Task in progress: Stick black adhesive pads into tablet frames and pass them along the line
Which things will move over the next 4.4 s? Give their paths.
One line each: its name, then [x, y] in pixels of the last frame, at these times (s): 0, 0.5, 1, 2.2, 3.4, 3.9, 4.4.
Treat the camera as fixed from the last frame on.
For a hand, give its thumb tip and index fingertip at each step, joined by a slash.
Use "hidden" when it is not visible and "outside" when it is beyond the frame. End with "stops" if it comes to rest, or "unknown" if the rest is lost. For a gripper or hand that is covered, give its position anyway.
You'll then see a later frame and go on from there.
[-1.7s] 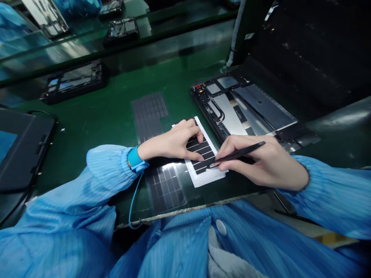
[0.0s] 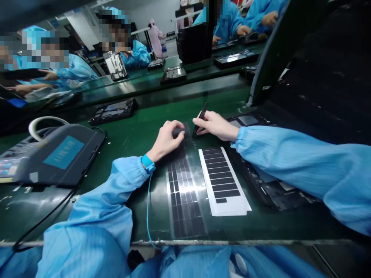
black tablet frame: [270, 166] [270, 166] [270, 166] [270, 166] [264, 161] [247, 126] [146, 107]
black tweezers: [201, 119] [198, 120] [234, 100] [246, 125] hidden hidden [244, 129]
left hand: [185, 134]/[187, 131] [193, 146]/[190, 135] [195, 143]/[191, 135] [230, 174]/[232, 173] [232, 137]/[220, 147] [219, 98]/[213, 103] [138, 101]/[138, 103]
right hand: [193, 120]/[196, 122] [191, 121]/[196, 123] [215, 106]/[227, 112] [233, 125]/[242, 131] unknown

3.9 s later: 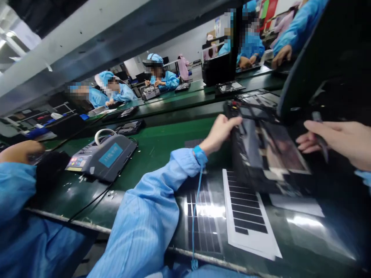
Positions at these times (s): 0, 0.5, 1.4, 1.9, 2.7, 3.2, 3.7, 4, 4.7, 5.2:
black tablet frame: [268, 147] [172, 123] [164, 124] [164, 124] [164, 124] [164, 124] hidden hidden hidden hidden
black tablet frame: [261, 99] [261, 99] [250, 100] [245, 101] [287, 175] stops
black tweezers: hidden [270, 149] hidden hidden outside [288, 217] [282, 214] [281, 203] [299, 158] [293, 165]
small black adhesive pad: hidden hidden hidden hidden hidden [249, 214] [247, 215] [247, 223] [261, 172] [260, 172]
left hand: [239, 119]/[233, 123] [166, 118]/[166, 119] [249, 196]/[246, 171] [252, 198]/[248, 172] [242, 193]/[244, 181] [243, 211]/[245, 181] [243, 212]/[244, 182] [243, 212]/[244, 181] [246, 180]/[250, 172] [244, 182]/[250, 181]

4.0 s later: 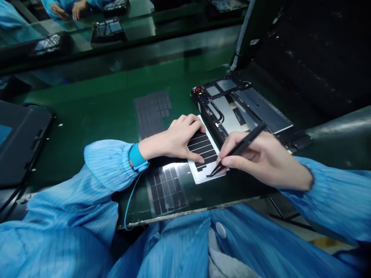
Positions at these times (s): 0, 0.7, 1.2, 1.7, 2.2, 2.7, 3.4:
black tweezers: [239, 148] [258, 95] [251, 105] [179, 85] [170, 86] [207, 43] [217, 89]
small black adhesive pad: [209, 176] [220, 121] [219, 121] hidden hidden hidden hidden
left hand: [203, 163]/[203, 134] [206, 132]/[210, 123] [204, 135]/[210, 133] [176, 117]/[181, 115] [166, 120]/[166, 110] [168, 117]/[165, 109] [208, 145]/[205, 139]
right hand: [221, 159]/[224, 160] [230, 103]/[239, 111] [223, 114]/[234, 121] [170, 88]/[173, 89] [163, 91]/[169, 94] [189, 54]/[201, 66] [208, 92]/[214, 98]

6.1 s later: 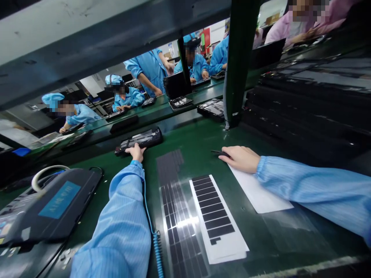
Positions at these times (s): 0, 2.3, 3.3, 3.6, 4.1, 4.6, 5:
black tablet frame: [212, 109] [197, 115] [241, 173] stops
black tweezers: [220, 154] hidden [316, 211] [243, 211] [241, 152] [235, 155] [235, 154]
right hand: [220, 156]/[226, 158] [199, 118]/[199, 121] [274, 175]/[287, 211] [226, 225]/[225, 220] [222, 165]/[234, 165] [220, 159]/[230, 164] [219, 159]/[230, 164]

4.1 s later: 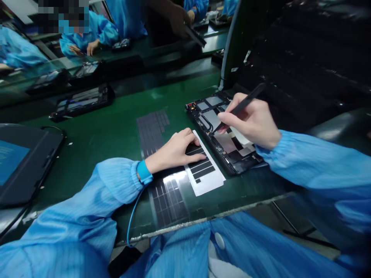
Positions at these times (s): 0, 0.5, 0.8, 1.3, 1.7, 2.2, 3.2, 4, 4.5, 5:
black tweezers: [240, 107] [230, 113] [230, 112] [231, 113] [228, 112] [166, 107] [205, 86] [212, 105] [213, 103] [215, 101]
left hand: [205, 158]/[199, 147] [197, 146]/[202, 136] [197, 148]/[204, 140] [195, 147]/[203, 143] [199, 145]/[206, 147] [162, 131]/[166, 127] [171, 135]/[168, 120] [200, 148]/[201, 145] [199, 147]/[203, 149] [205, 154]/[209, 153]
right hand: [215, 123]/[228, 124] [212, 119]/[222, 123] [211, 119]/[222, 124] [213, 118]/[223, 122] [212, 117]/[224, 120] [159, 110]/[163, 112] [188, 90]/[199, 99] [201, 108]/[208, 113] [203, 104]/[208, 110] [205, 103]/[212, 108]

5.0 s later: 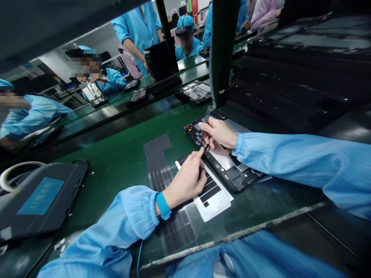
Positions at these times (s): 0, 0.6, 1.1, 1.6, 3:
black tablet frame: [226, 152] [228, 153] [219, 134] [124, 128] [119, 124]
black tablet frame: [194, 93] [194, 93] [194, 93] [194, 93] [169, 104]
black tweezers: [206, 122] [220, 108] [231, 93] [208, 131] hidden
left hand: [205, 172]/[208, 171] [205, 138]/[193, 153] [198, 119]/[183, 124] [122, 123]/[123, 124] [205, 193]/[209, 174]
right hand: [198, 125]/[205, 129] [219, 113]/[226, 116] [227, 100]/[229, 110] [208, 134]/[213, 136] [183, 114]/[189, 109]

